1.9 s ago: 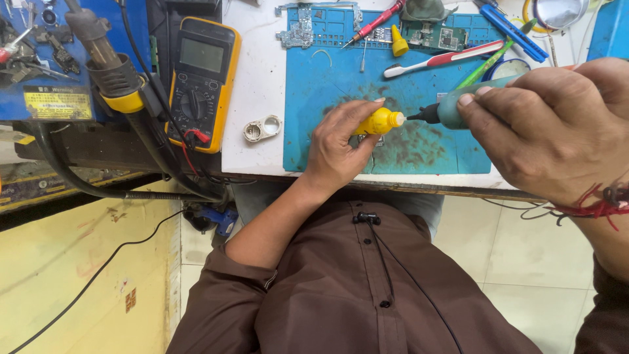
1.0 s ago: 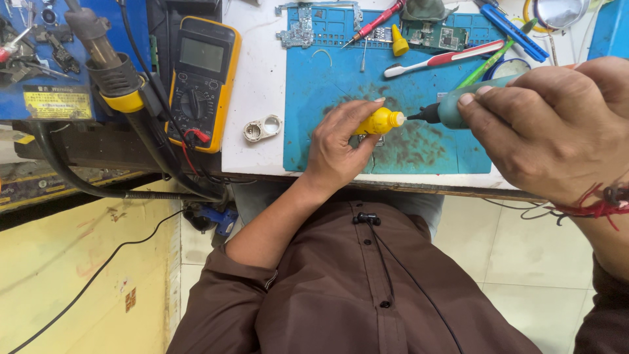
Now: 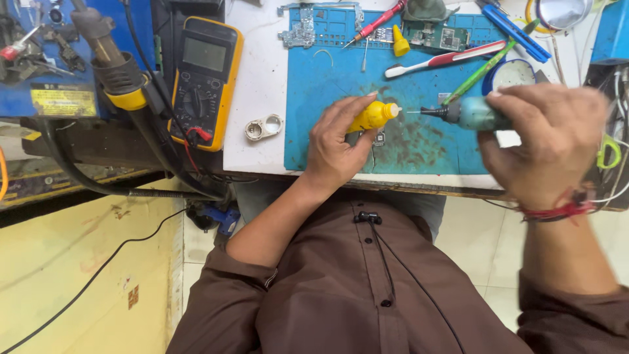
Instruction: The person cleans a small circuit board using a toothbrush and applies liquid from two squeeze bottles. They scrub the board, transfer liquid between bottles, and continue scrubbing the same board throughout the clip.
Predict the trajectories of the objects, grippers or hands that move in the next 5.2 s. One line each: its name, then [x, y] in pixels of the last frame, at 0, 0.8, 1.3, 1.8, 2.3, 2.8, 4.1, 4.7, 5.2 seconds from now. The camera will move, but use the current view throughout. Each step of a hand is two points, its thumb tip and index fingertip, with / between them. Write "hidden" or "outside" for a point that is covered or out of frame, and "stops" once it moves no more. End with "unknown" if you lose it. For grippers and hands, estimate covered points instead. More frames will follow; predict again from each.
yellow squeeze bottle: [371, 116] [298, 71] [288, 68] [248, 49] [362, 107] [371, 119] [375, 121] stops
teal squeeze bottle with black nozzle: [491, 113] [430, 102] [430, 104] [431, 105] [482, 102] [496, 99] [513, 86] [513, 89] [494, 89]
left hand: [376, 130]/[372, 96] [309, 82]/[297, 44] [271, 79]/[300, 30] [217, 62]/[264, 9] [371, 125]/[369, 87] [375, 135]/[377, 98] [378, 133]/[379, 101] stops
right hand: [487, 122]/[493, 103] [406, 113]/[434, 86] [406, 115]/[434, 88] [404, 116]/[435, 88] [460, 113]/[489, 87] [514, 105]/[498, 89] [511, 89]/[477, 84] [506, 90]/[475, 83] [462, 106]/[459, 84]

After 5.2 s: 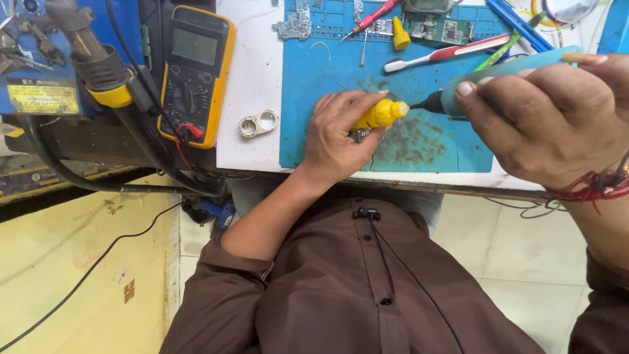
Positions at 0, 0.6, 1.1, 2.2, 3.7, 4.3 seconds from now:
teal squeeze bottle with black nozzle: [501, 84] [502, 83] [503, 84] [506, 103] stops
right hand: [467, 101]/[465, 78] [477, 98]/[462, 83] [485, 104]/[464, 82] [460, 121]/[511, 83] [465, 123]/[512, 89] [463, 125]/[510, 89]

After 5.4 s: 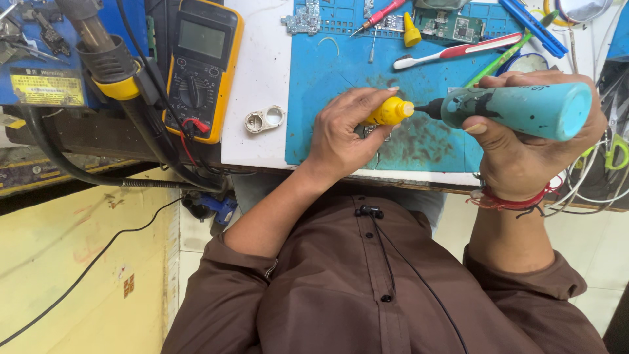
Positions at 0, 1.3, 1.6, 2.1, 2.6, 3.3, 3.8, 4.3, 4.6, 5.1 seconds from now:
yellow squeeze bottle: [388, 111] [316, 76] [311, 80] [274, 89] [322, 115] [364, 124] [363, 123] [361, 124] [355, 118] [356, 120]
teal squeeze bottle with black nozzle: [513, 109] [464, 110] [427, 92] [341, 69] [343, 62] stops
yellow conical cap: [411, 31] [411, 31] [411, 31] [411, 31] [411, 31] [411, 31] [411, 31] [411, 31] [411, 31] [417, 16]
thin needle nozzle insert: [372, 51] [372, 51] [372, 51] hidden hidden [393, 111] [394, 115] [380, 122] [369, 109] [376, 108]
left hand: [394, 126]/[396, 90] [332, 84]/[306, 52] [326, 90]/[306, 57] [293, 94]/[262, 70] [339, 124]/[316, 95] [369, 136]/[365, 102] [366, 136]/[364, 102] [365, 136]/[363, 103] [367, 133]/[356, 98] [368, 132]/[358, 96]
right hand: [463, 126]/[515, 87] [507, 101]/[461, 92] [456, 92]/[419, 72] [324, 88]/[346, 47] [359, 37]/[373, 21] [405, 104]/[401, 96] [405, 110]/[406, 102] [383, 119]/[389, 114] [392, 109]/[390, 90] [401, 24]/[395, 9]

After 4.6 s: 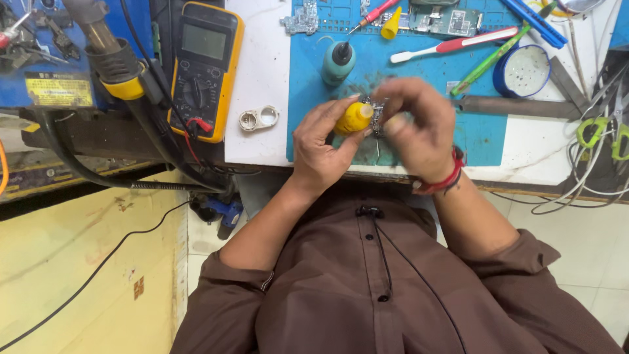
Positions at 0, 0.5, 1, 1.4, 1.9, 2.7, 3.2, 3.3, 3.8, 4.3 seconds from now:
yellow squeeze bottle: [354, 118] [355, 120] [360, 120] [360, 120] [358, 122] [359, 120] [358, 123] [347, 121] [249, 91] [262, 68]
yellow conical cap: [391, 26] [407, 16] [416, 89] [407, 101] [390, 108] [388, 113] [382, 116] [369, 114] [204, 72] [228, 24]
thin needle nozzle insert: [368, 109] [374, 108] [384, 107] [382, 110] hidden hidden hidden hidden hidden hidden
left hand: [366, 132]/[354, 98] [367, 132]/[355, 96] [369, 134]/[361, 97] [368, 134]/[361, 97] [368, 133]/[361, 98] [367, 135]/[364, 99] [361, 136]/[360, 103] [358, 136]/[354, 103] [273, 109]/[247, 78] [266, 74]/[255, 41]
right hand: [388, 108]/[386, 89] [397, 24]/[392, 9] [409, 105]/[413, 79] [399, 111]/[402, 85] [386, 116]/[388, 91] [371, 128]/[411, 77] [369, 123]/[399, 101] [359, 127]/[394, 94] [363, 111]/[383, 79] [327, 84]/[347, 38]

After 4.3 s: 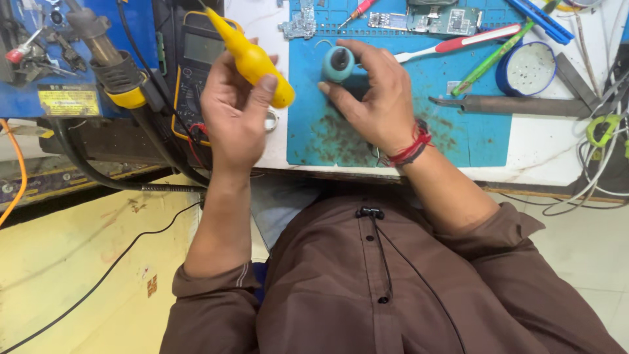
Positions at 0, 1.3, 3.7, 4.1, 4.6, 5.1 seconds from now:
yellow squeeze bottle: [259, 73] outside hidden hidden hidden hidden
teal squeeze bottle with black nozzle: [338, 67] [445, 79] [437, 55] [300, 66] [263, 50] [263, 50]
red and white toothbrush: [452, 44] [452, 44] [452, 44] [452, 44] [452, 52] [447, 123]
left hand: [263, 79]/[252, 47] [283, 11]/outside unknown
right hand: [324, 86]/[342, 40] [415, 88]/[448, 65] [411, 63]/[444, 38] [319, 91]/[325, 40] [432, 68]/[413, 59] [424, 128]/[400, 119]

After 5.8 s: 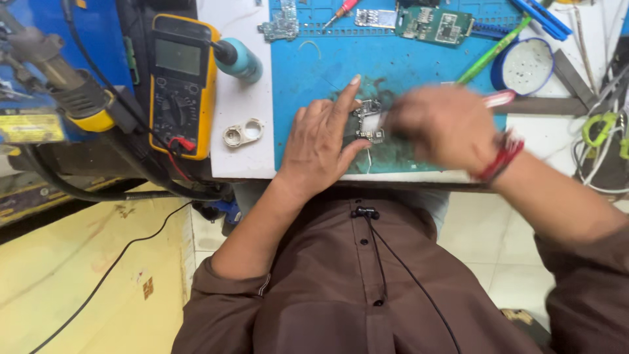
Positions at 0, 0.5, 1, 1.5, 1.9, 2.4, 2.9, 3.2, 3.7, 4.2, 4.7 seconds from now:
red and white toothbrush: [442, 110] [442, 86] [454, 110] [439, 117] [439, 118] [456, 88] [446, 88] [431, 108] [437, 101] [435, 126] [438, 147]
left hand: [371, 149]/[354, 80] [369, 151]/[356, 81] [371, 157]/[374, 77] [373, 162]/[384, 86] [372, 162]/[386, 84] [373, 161]/[383, 82] [372, 162]/[381, 84] [373, 161]/[384, 80] [373, 162]/[383, 83] stops
right hand: [414, 131]/[394, 124] [402, 125]/[384, 121] [437, 116]/[414, 112] [425, 141]/[398, 134] [420, 136]/[392, 130] [422, 123]/[396, 116] [426, 126]/[397, 118] [415, 127]/[388, 124] [409, 139]/[384, 128] [396, 143]/[378, 134] [391, 150]/[375, 135]

